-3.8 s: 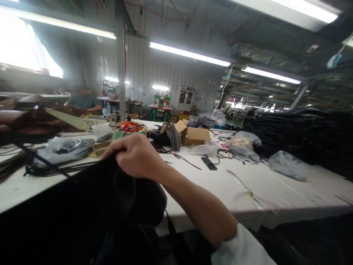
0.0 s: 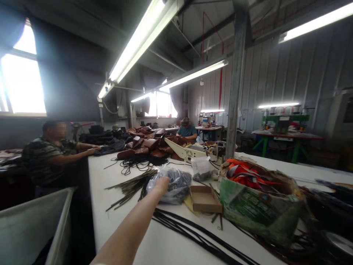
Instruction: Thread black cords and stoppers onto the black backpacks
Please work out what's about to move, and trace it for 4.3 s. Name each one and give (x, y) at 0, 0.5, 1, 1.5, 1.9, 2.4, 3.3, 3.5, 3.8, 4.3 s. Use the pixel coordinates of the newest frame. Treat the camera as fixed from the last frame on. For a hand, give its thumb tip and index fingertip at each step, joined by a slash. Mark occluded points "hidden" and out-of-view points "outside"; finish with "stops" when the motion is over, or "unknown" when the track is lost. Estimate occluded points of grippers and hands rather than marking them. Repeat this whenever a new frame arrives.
left hand: (172, 186)/(169, 184) (184, 193)/(180, 201) unknown

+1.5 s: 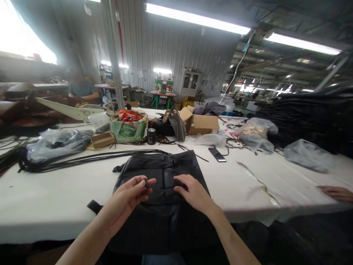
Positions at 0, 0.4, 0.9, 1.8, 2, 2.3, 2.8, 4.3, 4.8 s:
black drawstring cord: (170, 188) (174, 179) (174, 179) (166, 194) (165, 192) (173, 176) (177, 179) (175, 176) (174, 177)
small black cord stopper: (146, 183) (163, 190) (160, 210) (148, 208) (143, 201) (153, 193) (167, 183) (168, 180) (169, 181)
left hand: (148, 182)/(147, 179) (165, 189)/(165, 185) (157, 226)/(161, 208) (148, 211)/(150, 203) (143, 206)/(147, 198) (153, 196)/(156, 189) (167, 186)/(166, 180) (169, 184)/(171, 179) (169, 185)/(171, 178)
right hand: (176, 187)/(173, 179) (164, 192)/(163, 192) (157, 218)/(160, 216) (165, 197)/(167, 198) (164, 192)/(165, 193) (174, 176)/(168, 174) (174, 179)/(173, 179) stops

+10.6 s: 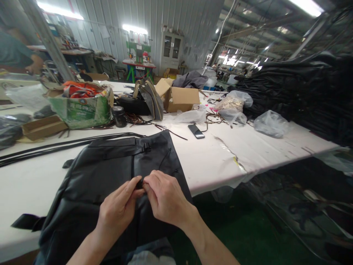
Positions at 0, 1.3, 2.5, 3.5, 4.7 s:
black drawstring cord: (143, 183) (146, 184) (144, 187) (142, 188) (143, 190)

